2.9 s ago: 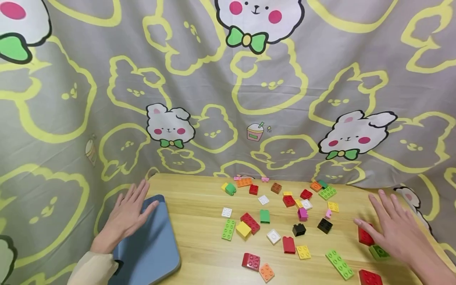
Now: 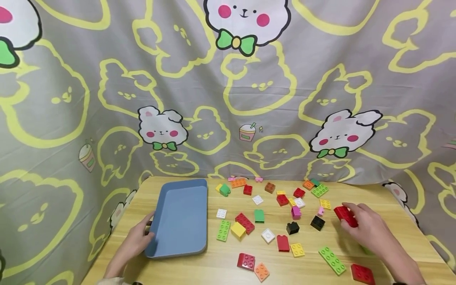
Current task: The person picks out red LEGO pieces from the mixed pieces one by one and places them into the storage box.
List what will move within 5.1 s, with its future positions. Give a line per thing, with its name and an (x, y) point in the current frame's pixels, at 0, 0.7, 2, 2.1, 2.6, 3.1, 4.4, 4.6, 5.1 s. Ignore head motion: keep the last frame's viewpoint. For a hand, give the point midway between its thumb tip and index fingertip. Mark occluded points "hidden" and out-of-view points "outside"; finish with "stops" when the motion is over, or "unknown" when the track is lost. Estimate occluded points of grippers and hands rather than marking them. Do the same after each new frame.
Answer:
blue storage tray: (180, 219) (196, 210) (205, 205) stops
long red eight-stud brick: (346, 215) (316, 211) (238, 200) (233, 201) (218, 209) (211, 222) (209, 232) stops
left hand: (152, 224) (169, 212) (180, 205) stops
right hand: (346, 214) (315, 209) (235, 200) (230, 201) (214, 209) (208, 223) (210, 226) (216, 225) (235, 242)

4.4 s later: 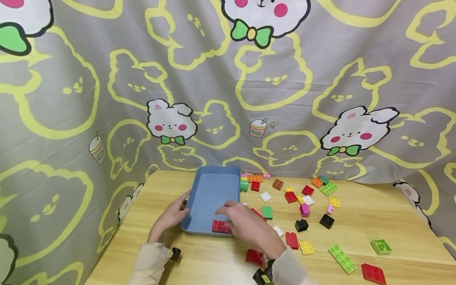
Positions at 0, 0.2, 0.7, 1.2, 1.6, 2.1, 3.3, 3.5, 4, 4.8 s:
red curved-edge brick: (254, 257) (254, 257) (254, 257) (253, 256) (251, 257) (251, 256) (223, 222) (215, 218) (203, 218) (198, 224)
right hand: (220, 222) (226, 222) (246, 239) (246, 261) (247, 264) (247, 262) (218, 226) (211, 224) (200, 223) (198, 228)

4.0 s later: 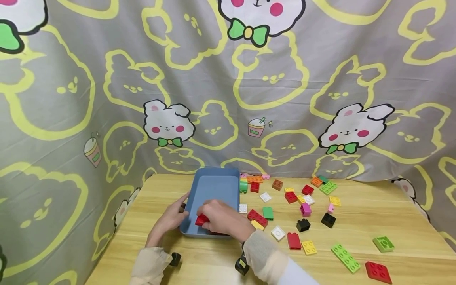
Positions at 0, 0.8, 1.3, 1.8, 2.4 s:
right hand: (199, 225) (197, 231) (195, 221) (214, 230) (277, 227)

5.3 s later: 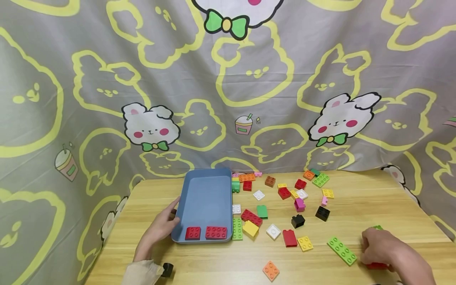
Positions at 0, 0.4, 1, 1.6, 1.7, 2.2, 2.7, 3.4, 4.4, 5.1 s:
red rounded-end studded brick: (378, 264) (368, 244) (340, 234) (271, 222) (265, 218) (227, 213) (218, 215) hidden (222, 217) (222, 217)
right hand: (365, 257) (367, 249) (337, 240) (271, 228) (263, 225) (226, 219) (218, 221) (217, 223) (239, 217) (279, 230)

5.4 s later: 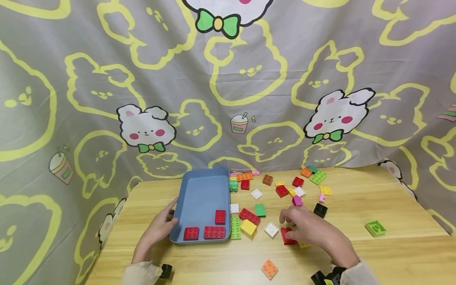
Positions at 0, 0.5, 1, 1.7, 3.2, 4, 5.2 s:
tall red two-stud brick: (288, 236) (287, 235) (284, 235) (284, 233) (224, 212) (204, 214) (203, 219)
right hand: (284, 234) (287, 239) (286, 242) (285, 239) (220, 217) (201, 218) (199, 214)

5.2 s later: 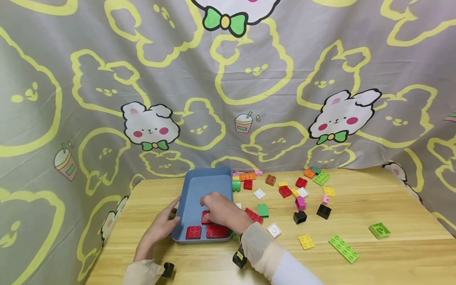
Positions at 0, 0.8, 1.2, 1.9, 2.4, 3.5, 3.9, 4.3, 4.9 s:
flat red rectangular brick: (254, 216) (254, 216) (254, 216) (249, 214) (249, 214) (246, 210) (236, 210) (222, 204) (211, 200)
right hand: (202, 213) (235, 208) (247, 210) (247, 217) (245, 218) (241, 211) (231, 211) (219, 206) (209, 202)

